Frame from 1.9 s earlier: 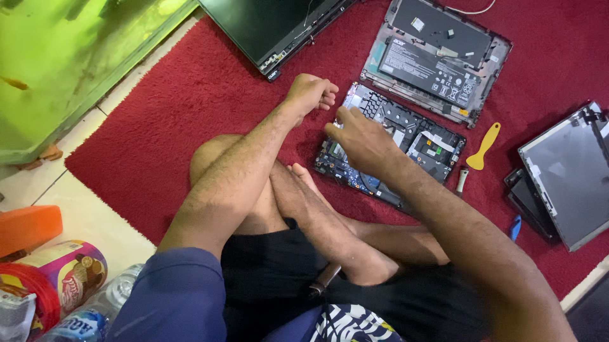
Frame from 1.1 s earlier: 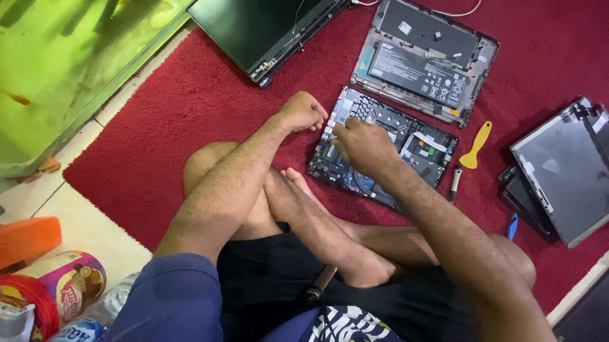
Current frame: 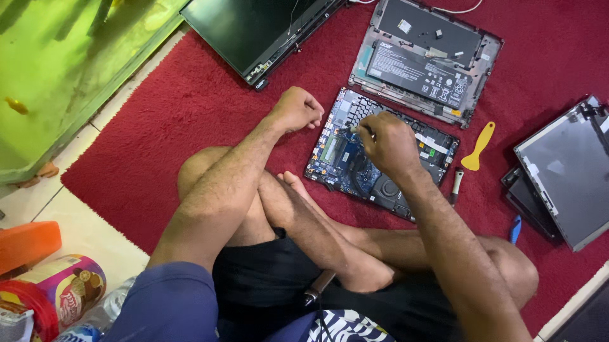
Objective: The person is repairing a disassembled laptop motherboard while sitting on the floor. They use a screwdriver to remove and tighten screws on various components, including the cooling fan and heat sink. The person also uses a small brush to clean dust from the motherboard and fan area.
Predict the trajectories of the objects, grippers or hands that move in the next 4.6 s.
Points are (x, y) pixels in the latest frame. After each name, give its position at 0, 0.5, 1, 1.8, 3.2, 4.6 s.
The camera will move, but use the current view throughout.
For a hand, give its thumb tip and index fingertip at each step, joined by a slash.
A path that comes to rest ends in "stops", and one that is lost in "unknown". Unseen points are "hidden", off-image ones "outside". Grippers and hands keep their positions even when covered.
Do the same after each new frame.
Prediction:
black and silver precision screwdriver: (362, 130) hidden hidden hidden (378, 86) (361, 79)
left hand: (320, 116)/(322, 111) (319, 113)/(324, 112) (320, 109)/(325, 110) (320, 114)/(326, 115) (323, 97)/(328, 97) (331, 94)/(337, 97)
right hand: (359, 131)/(360, 128) (348, 134)/(350, 134) (344, 129)/(338, 116) (347, 130)/(339, 120) (372, 87)/(375, 85) (366, 82)/(362, 78)

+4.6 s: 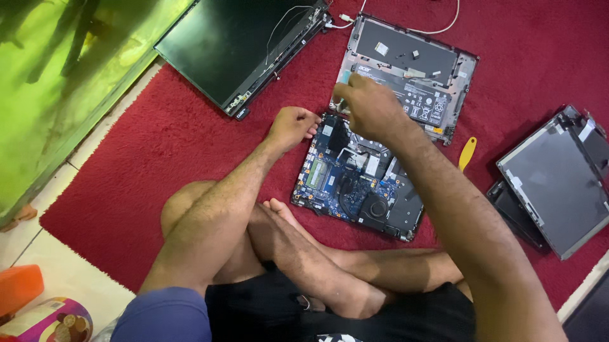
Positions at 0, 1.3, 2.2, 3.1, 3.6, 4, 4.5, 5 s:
black and silver precision screwdriver: (341, 105) (357, 94) hidden hidden hidden (333, 104) (352, 100) (370, 87)
left hand: (312, 118)/(319, 120) (312, 116)/(314, 114) (318, 139)/(326, 132) (318, 140)/(324, 134) (319, 138)/(326, 134) (318, 138)/(325, 133) (315, 120)/(322, 125) (314, 109)/(314, 115)
right hand: (345, 107)/(342, 104) (348, 100)/(348, 97) (338, 100)/(343, 104) (333, 105)/(330, 106) (332, 109)/(324, 90) (334, 112)/(328, 95) (348, 108)/(346, 105) (358, 88)/(362, 83)

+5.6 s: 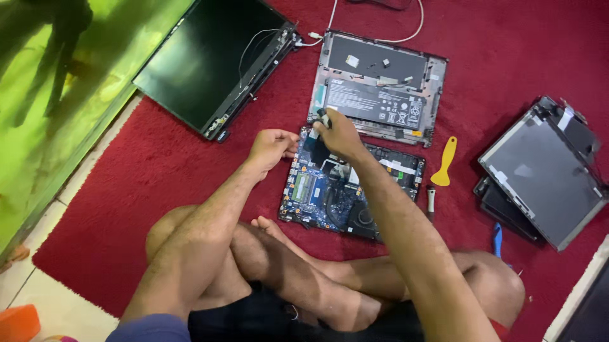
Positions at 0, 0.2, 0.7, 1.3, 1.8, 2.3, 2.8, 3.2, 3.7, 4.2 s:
black and silver precision screwdriver: (324, 118) (345, 110) (445, 72) (441, 154) (447, 154) (432, 175) (393, 199) (399, 200) (395, 197) (387, 205)
short black ribbon cable with blue ends: (311, 140) (324, 127) (411, 70) stops
left hand: (294, 138)/(297, 137) (294, 141)/(297, 137) (296, 141)/(292, 133) (359, 69)/(363, 64) (374, 60)/(377, 50) (339, 110)/(338, 101) (293, 177)/(295, 165) (296, 170)/(291, 154) (296, 171)/(292, 153) (300, 174)/(293, 155)
right hand: (313, 127)/(322, 126) (333, 117)/(336, 118) (428, 74)/(432, 64) (421, 154)/(423, 140) (430, 151)/(427, 141) (416, 178)/(416, 168) (382, 204)/(384, 202) (385, 206)/(385, 200) (380, 203)/(382, 197) (375, 212)/(380, 211)

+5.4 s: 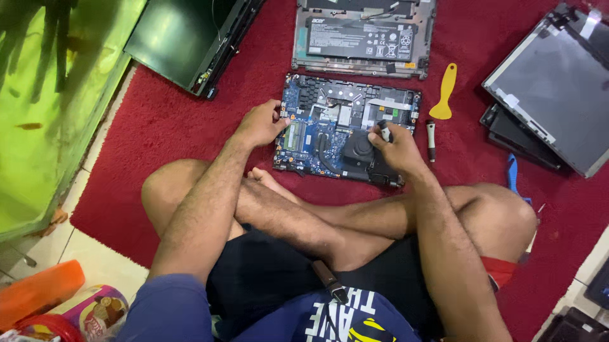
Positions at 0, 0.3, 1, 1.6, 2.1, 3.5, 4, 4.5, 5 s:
black and silver precision screwdriver: (384, 132) (384, 137) (375, 138) (377, 138) (380, 138) (429, 54) (421, 81) (380, 140) (390, 136)
black laptop cooling fan: (359, 147) (363, 158) (360, 160) (360, 158) (363, 157) (398, 41) stops
left hand: (290, 123)/(282, 107) (290, 124)/(281, 107) (350, 146)/(349, 137) (351, 142)/(347, 139) (353, 140)/(349, 137) (336, 33)/(331, 35) outside (276, 99)/(279, 89) (277, 124)/(281, 122)
right hand: (370, 138)/(371, 134) (367, 143)/(371, 145) (362, 147)/(361, 143) (364, 144)/(361, 140) (368, 144)/(365, 141) (408, 58)/(418, 43) (400, 83)/(402, 72) (369, 144)/(376, 131) (368, 144)/(377, 128)

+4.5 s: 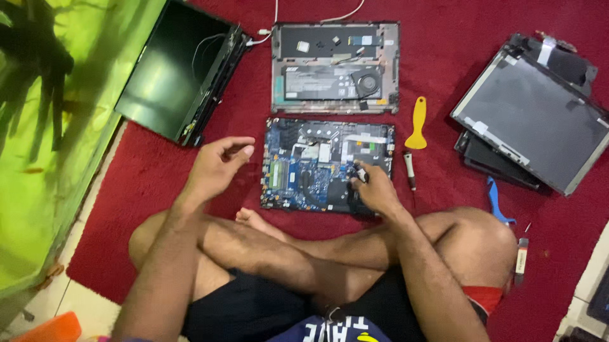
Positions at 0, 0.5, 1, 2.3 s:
black and silver precision screwdriver: (361, 174) (369, 170) (368, 165) (375, 157)
left hand: (253, 149)/(256, 139) (261, 165)/(266, 162) (259, 164)/(263, 164) (264, 155)/(265, 161)
right hand: (351, 178)/(356, 164) (348, 179)/(356, 163) (348, 170)/(359, 160) (356, 155)/(357, 155)

